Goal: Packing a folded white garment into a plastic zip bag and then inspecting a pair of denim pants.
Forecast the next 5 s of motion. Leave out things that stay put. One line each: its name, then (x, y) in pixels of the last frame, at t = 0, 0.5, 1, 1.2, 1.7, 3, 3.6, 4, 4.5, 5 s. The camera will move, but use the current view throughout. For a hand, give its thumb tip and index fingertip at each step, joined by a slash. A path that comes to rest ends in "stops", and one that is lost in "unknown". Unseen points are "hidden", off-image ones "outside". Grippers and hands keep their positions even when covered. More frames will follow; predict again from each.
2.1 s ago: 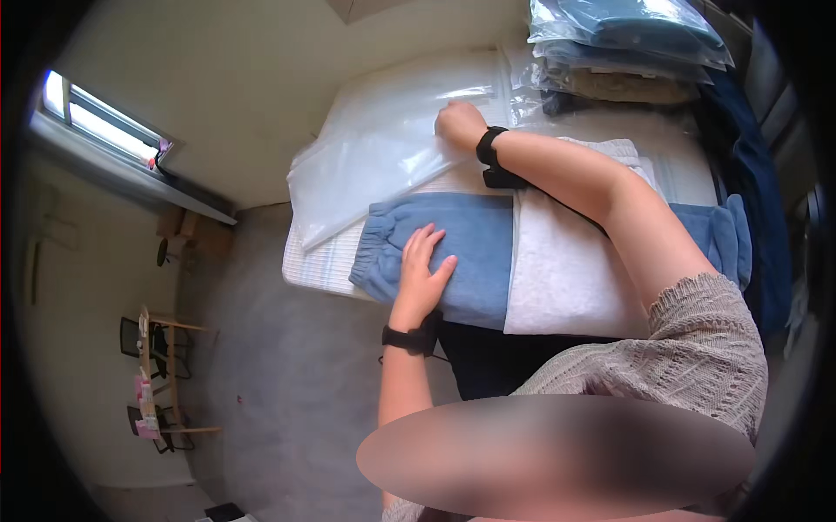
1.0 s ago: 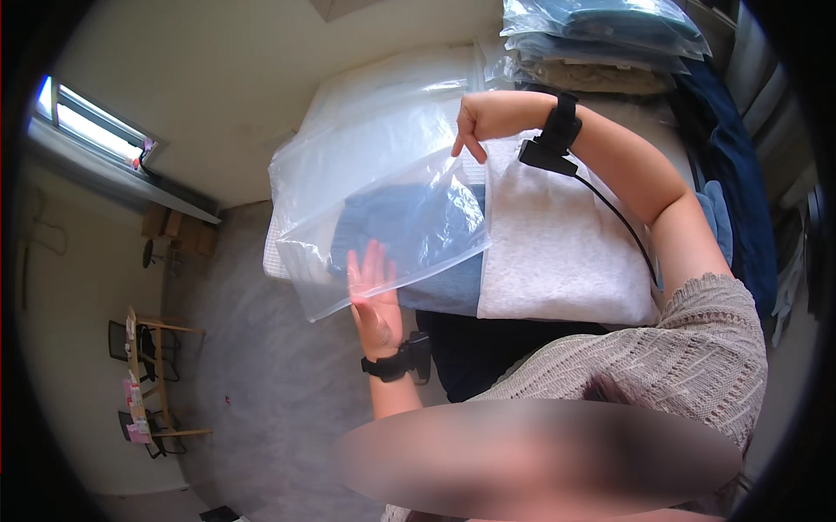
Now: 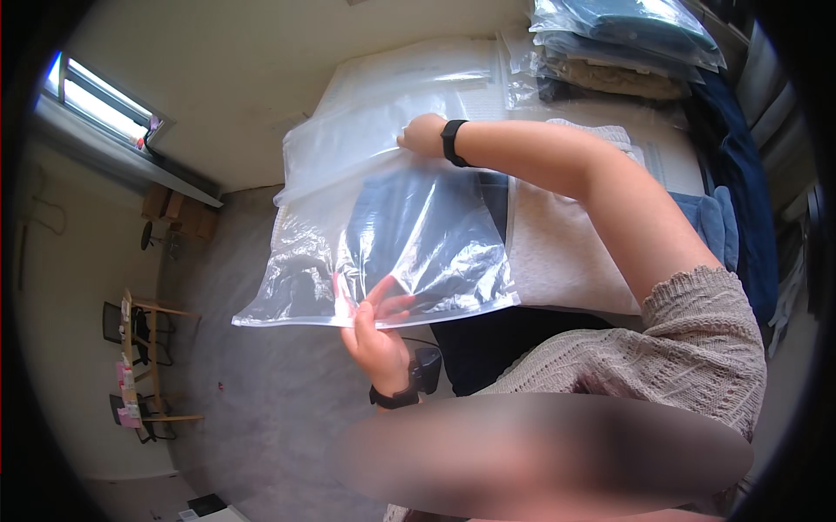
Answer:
clear plastic zip bag: (381, 245) (332, 339) (308, 344) (284, 381) (324, 492) (343, 398) (358, 396) (368, 400) (392, 364) (345, 433)
left hand: (364, 304)/(341, 275) (266, 450)/(233, 430) (249, 450)/(214, 423) (259, 474)/(214, 457) (338, 520)/(260, 510) (270, 451)/(270, 449) (322, 450)/(284, 443) (323, 471)/(291, 448) (329, 459)/(326, 457) outside
right hand: (418, 143)/(413, 141) (416, 136)/(412, 136) (402, 236)/(368, 219) (406, 377)/(331, 313) (384, 416)/(330, 331) (440, 256)/(433, 178) (364, 411)/(350, 404) (362, 411)/(354, 402) (357, 465)/(343, 458) (388, 360)/(376, 352)

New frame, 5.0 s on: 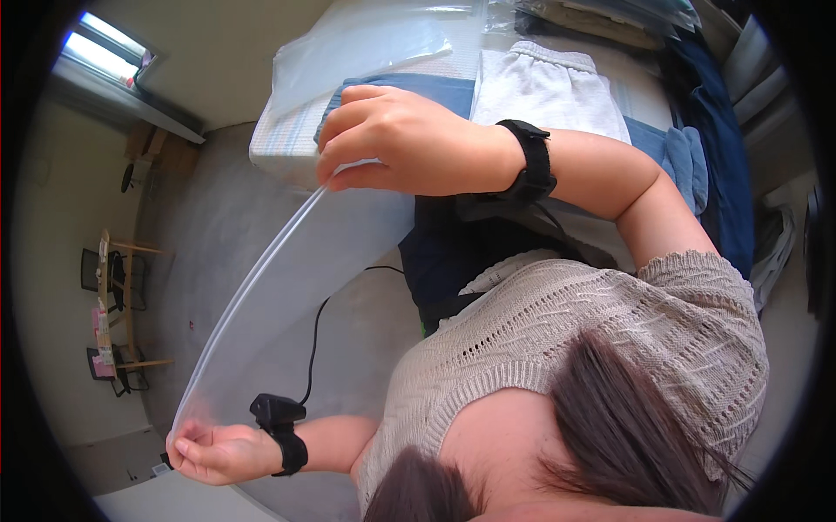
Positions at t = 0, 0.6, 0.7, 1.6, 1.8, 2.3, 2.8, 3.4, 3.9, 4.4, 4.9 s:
clear plastic zip bag: (294, 281) (287, 248) (275, 207) (429, 65) (436, 72) (460, 63) (460, 63) (460, 63) (455, 90) (447, 96) (447, 96)
folded white garment: (549, 102) (549, 102) (549, 102) (549, 102) (549, 102) (586, 124) (576, 124) (624, 161) (629, 161) (633, 162) (644, 159)
left hand: (178, 442)/(177, 428) (159, 297)/(162, 295) (122, 256)/(126, 253) (373, 193)/(372, 186) (410, 204)/(396, 182) (473, 170)/(467, 148) (495, 173)/(487, 143) (530, 181)/(530, 156) (465, 153)/(457, 141) (583, 157)/(549, 122) (587, 138)/(582, 106)
right hand: (345, 185)/(336, 175) (339, 132)/(339, 136) (322, 82)/(325, 85) (533, 27)/(527, 22) (555, 35)/(547, 28) (618, 113)/(610, 127) (578, 109)/(574, 119) (655, 158)/(647, 154) (646, 136)/(639, 141) (650, 115)/(655, 85) (626, 128)/(597, 82)

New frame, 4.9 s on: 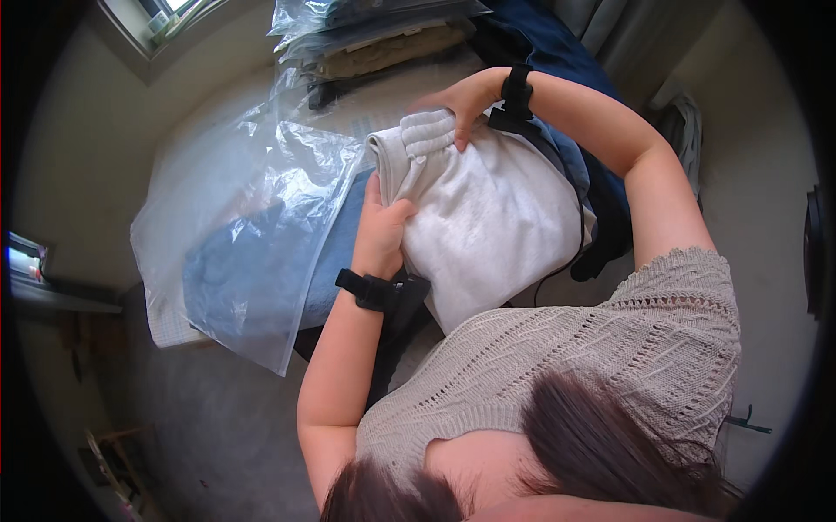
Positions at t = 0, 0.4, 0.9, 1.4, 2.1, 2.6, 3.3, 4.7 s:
clear plastic zip bag: (268, 241) (268, 241) (268, 241) (268, 241) (268, 241) (268, 241) (268, 241) (237, 244)
folded white garment: (481, 215) (471, 200) (454, 168) (447, 179) (460, 188) (441, 179) (443, 157) (343, 182)
left hand: (418, 204)/(402, 163) (410, 203)/(395, 174) (421, 206)/(422, 202) (417, 202)/(419, 201) (400, 195)/(415, 199) (313, 280)/(300, 266) (421, 189)/(417, 164) (275, 287)/(274, 289)
right hand: (464, 152)/(415, 115) (467, 123)/(439, 103) (448, 104)/(429, 71) (477, 166)/(453, 134) (504, 224)/(471, 168) (498, 178)/(463, 136) (497, 185)/(459, 126) (428, 193)/(388, 114)

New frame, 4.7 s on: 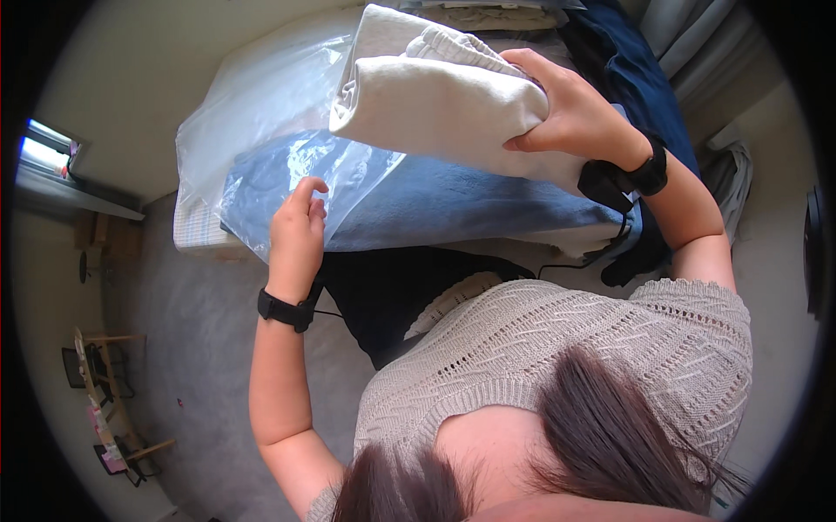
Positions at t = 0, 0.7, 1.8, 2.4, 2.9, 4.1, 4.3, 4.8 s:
clear plastic zip bag: (298, 150) (289, 125) (315, 128) (333, 123) (322, 153) (328, 161) (322, 168) (313, 172)
folded white garment: (444, 104) (406, 184) (262, 83) (272, 73) (280, 132) (267, 134) (267, 141) (271, 133)
left hand: (327, 201)/(325, 204) (295, 177)/(304, 118) (499, 270)/(546, 231) (421, 277)/(447, 237) (388, 285)/(414, 249) (350, 307)/(297, 275) (364, 301)/(372, 297) (370, 325)/(383, 350)
right hand: (518, 143)/(498, 60) (490, 195)/(456, 117) (422, 150)/(402, 107) (373, 156)/(375, 110) (329, 213)/(271, 193) (308, 182)/(278, 152) (318, 174)/(284, 155) (308, 142)/(296, 124)

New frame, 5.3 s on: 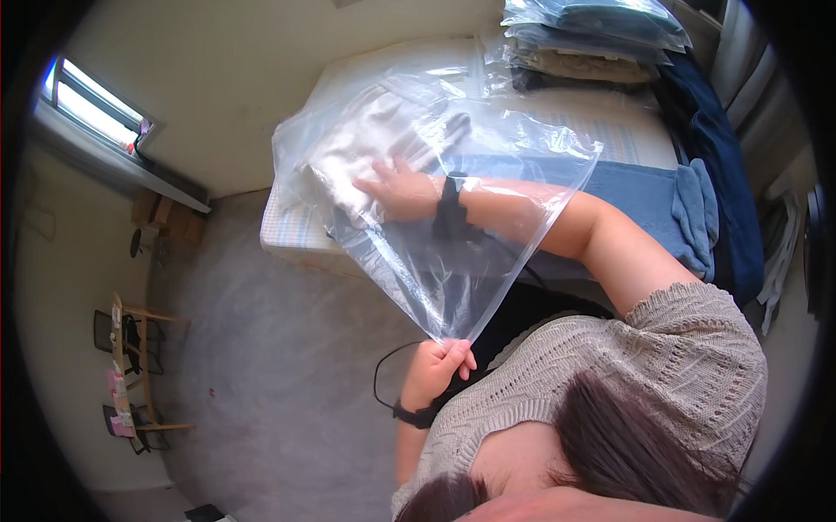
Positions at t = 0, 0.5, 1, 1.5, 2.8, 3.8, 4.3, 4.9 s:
clear plastic zip bag: (431, 193) (438, 200) (458, 208) (484, 186) (477, 193) (520, 171) (521, 230) (537, 214)
folded white garment: (379, 146) (390, 151) (398, 152) (426, 141) (426, 148) (457, 119) (468, 180) (473, 172)
left hand: (469, 340)/(475, 364) (446, 344)/(457, 364) (398, 353)/(406, 376) (468, 307)/(477, 316) (537, 237)/(551, 261) (406, 402)/(419, 415) (410, 343)/(368, 307) (413, 282)/(412, 262)
right hand: (395, 218)/(360, 183) (536, 203)/(538, 150) (595, 168)/(594, 181) (572, 206)/(579, 218) (588, 202)/(601, 214) (646, 117)/(646, 127) (620, 174)/(578, 132) (591, 138)/(572, 135)

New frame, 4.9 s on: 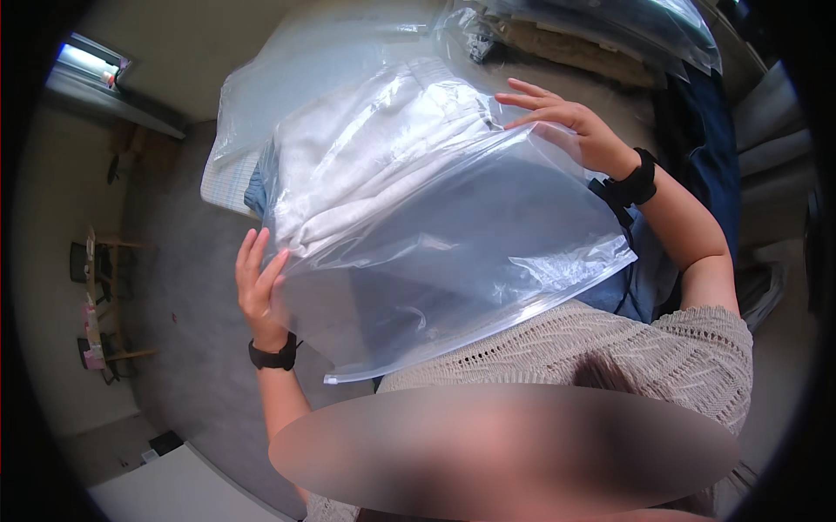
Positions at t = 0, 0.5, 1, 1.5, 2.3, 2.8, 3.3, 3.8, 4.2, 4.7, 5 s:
clear plastic zip bag: (431, 222) (427, 222) (422, 193) (411, 166) (386, 172) stops
folded white garment: (379, 157) (391, 181) (396, 166) (408, 176) (388, 177) (395, 175) (395, 181) stops
left hand: (294, 269)/(296, 249) (348, 316)/(340, 286) (275, 258)/(296, 248) (276, 236)/(294, 250) (251, 229)/(246, 218) (368, 249)/(357, 167) unknown
right hand: (535, 140)/(511, 130) (544, 188)/(520, 177) (550, 174)/(526, 141) (528, 91)/(521, 120) (435, 167)/(412, 129) (445, 158)/(413, 102) (445, 159)/(418, 108) (441, 160)/(417, 112) unknown

